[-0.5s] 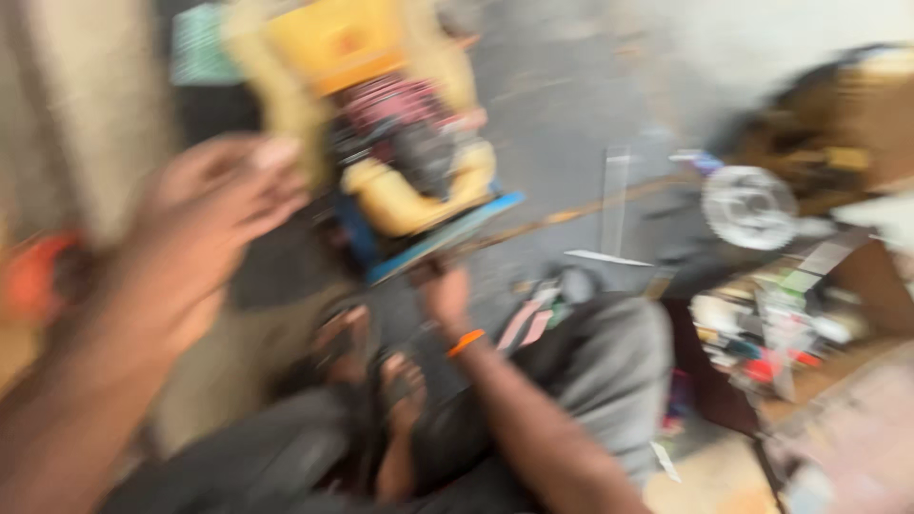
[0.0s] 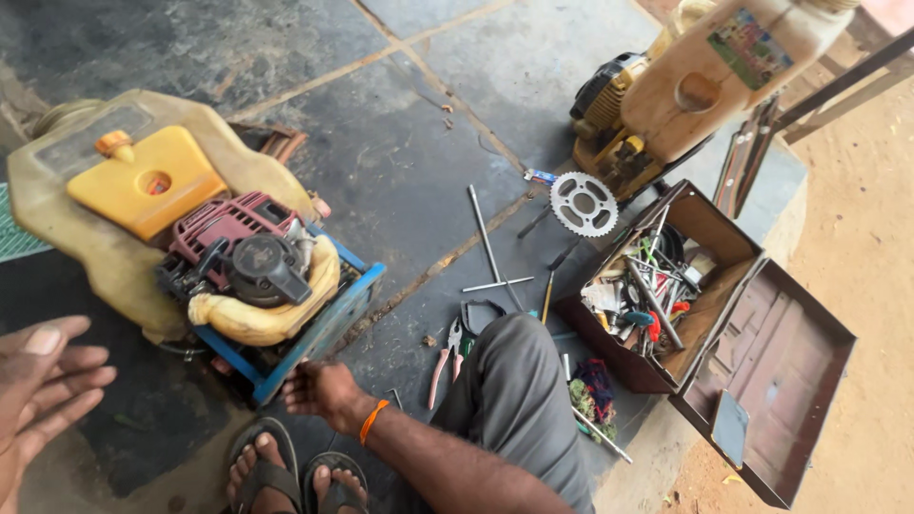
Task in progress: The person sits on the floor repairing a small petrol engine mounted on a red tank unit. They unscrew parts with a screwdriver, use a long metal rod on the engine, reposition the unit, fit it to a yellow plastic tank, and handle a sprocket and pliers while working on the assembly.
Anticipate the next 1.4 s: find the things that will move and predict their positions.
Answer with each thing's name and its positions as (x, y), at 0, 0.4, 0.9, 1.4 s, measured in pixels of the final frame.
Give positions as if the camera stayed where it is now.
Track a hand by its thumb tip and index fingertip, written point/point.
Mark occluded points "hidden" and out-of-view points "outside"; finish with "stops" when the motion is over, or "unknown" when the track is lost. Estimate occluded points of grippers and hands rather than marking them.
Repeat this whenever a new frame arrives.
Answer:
left hand: (43, 346)/(67, 341) (43, 330)/(64, 328) (44, 333)/(63, 330) (74, 322)/(104, 328)
right hand: (302, 354)/(287, 373) (297, 351)/(296, 361) (300, 356)/(302, 355) (304, 348)/(294, 367)

